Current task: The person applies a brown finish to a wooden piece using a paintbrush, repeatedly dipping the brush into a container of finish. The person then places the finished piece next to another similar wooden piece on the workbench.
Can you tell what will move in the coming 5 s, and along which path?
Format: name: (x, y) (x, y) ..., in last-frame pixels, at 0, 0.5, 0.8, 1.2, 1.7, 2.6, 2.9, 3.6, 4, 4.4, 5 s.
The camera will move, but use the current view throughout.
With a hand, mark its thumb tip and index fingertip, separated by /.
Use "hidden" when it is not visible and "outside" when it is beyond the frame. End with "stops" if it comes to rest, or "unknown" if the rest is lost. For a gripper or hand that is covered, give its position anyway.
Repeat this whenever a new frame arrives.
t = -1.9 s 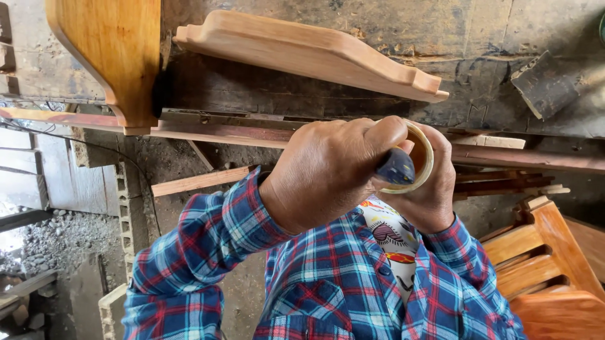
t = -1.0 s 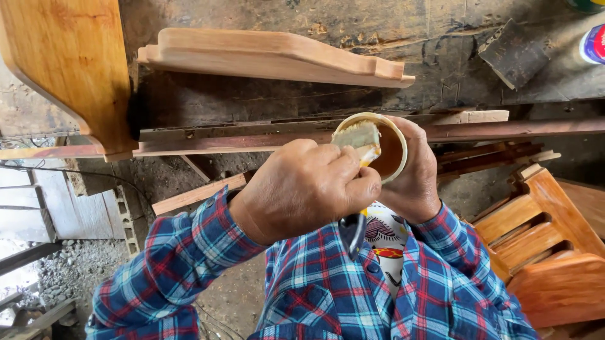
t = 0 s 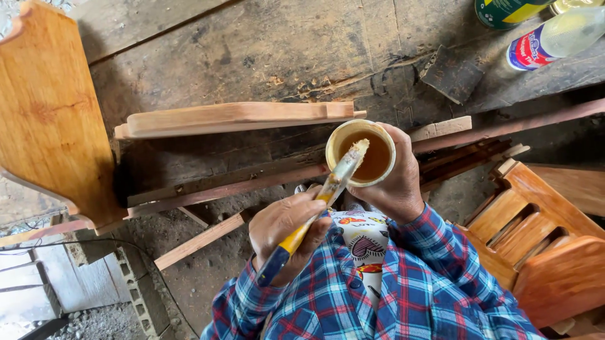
paintbrush with yellow and blue handle: (320, 204) (321, 163) (293, 140) (240, 180) (170, 188) (311, 115) (336, 109) (329, 111) (344, 110) (353, 112) (320, 116)
plastic cup of brown finish: (361, 154) (397, 115) (419, 58) outside (434, 1) (447, 20) (447, 20) (447, 20) hidden hidden hidden
left hand: (325, 223)/(319, 206) (298, 176)/(297, 162) (253, 155)/(267, 151) (205, 200)/(218, 193) (149, 202)/(154, 209) (325, 101)/(318, 107) (349, 97)/(344, 102) (341, 98)/(344, 105) (353, 96)/(352, 108) (360, 98)/(359, 109) (331, 104)/(327, 114)
right hand: (347, 179)/(380, 128) (369, 154)/(409, 102) (385, 102)/(437, 51) (404, 33)/outside (414, 36)/outside (398, 143)/(403, 130) (415, 145)/(419, 133) (424, 143)/(426, 132) (423, 140)/(423, 133) (420, 142)/(420, 135) (411, 145)/(411, 138)

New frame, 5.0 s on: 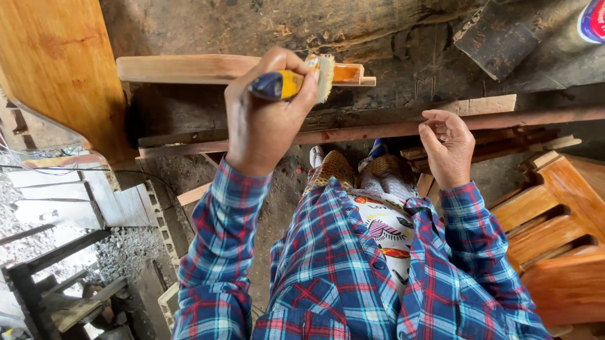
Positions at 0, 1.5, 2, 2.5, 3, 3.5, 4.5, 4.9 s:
paintbrush with yellow and blue handle: (294, 83) (285, 74) (322, 79) (333, 83) (325, 84) (278, 70) (278, 65) (194, 49)
left hand: (310, 69)/(301, 82) (300, 51)/(291, 74) (338, 66)/(330, 79) (347, 68)/(339, 80) (337, 68)/(335, 81) (297, 56)/(289, 69) (279, 54)/(270, 63) (213, 31)/(201, 84)
right hand: (424, 125)/(425, 116) (428, 134)/(431, 126) (434, 138)/(437, 130) (432, 135)/(435, 126) (434, 132)/(436, 124) (431, 128)/(434, 122) (410, 130)/(412, 123) (405, 134)/(407, 126)

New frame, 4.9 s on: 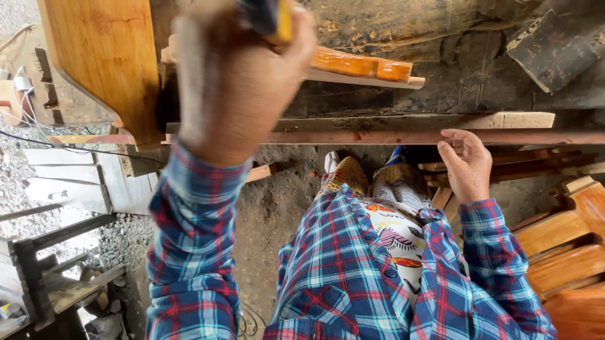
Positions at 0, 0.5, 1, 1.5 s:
paintbrush with yellow and blue handle: (276, 21) (238, 10) (278, 27) (344, 48)
left hand: (297, 4)/(277, 57) outside/(242, 41) (286, 20)/(274, 36) (353, 41)/(343, 41)
right hand: (441, 140)/(444, 133) (437, 87)/(446, 66) (424, 96)/(421, 74) (421, 92)/(417, 79)

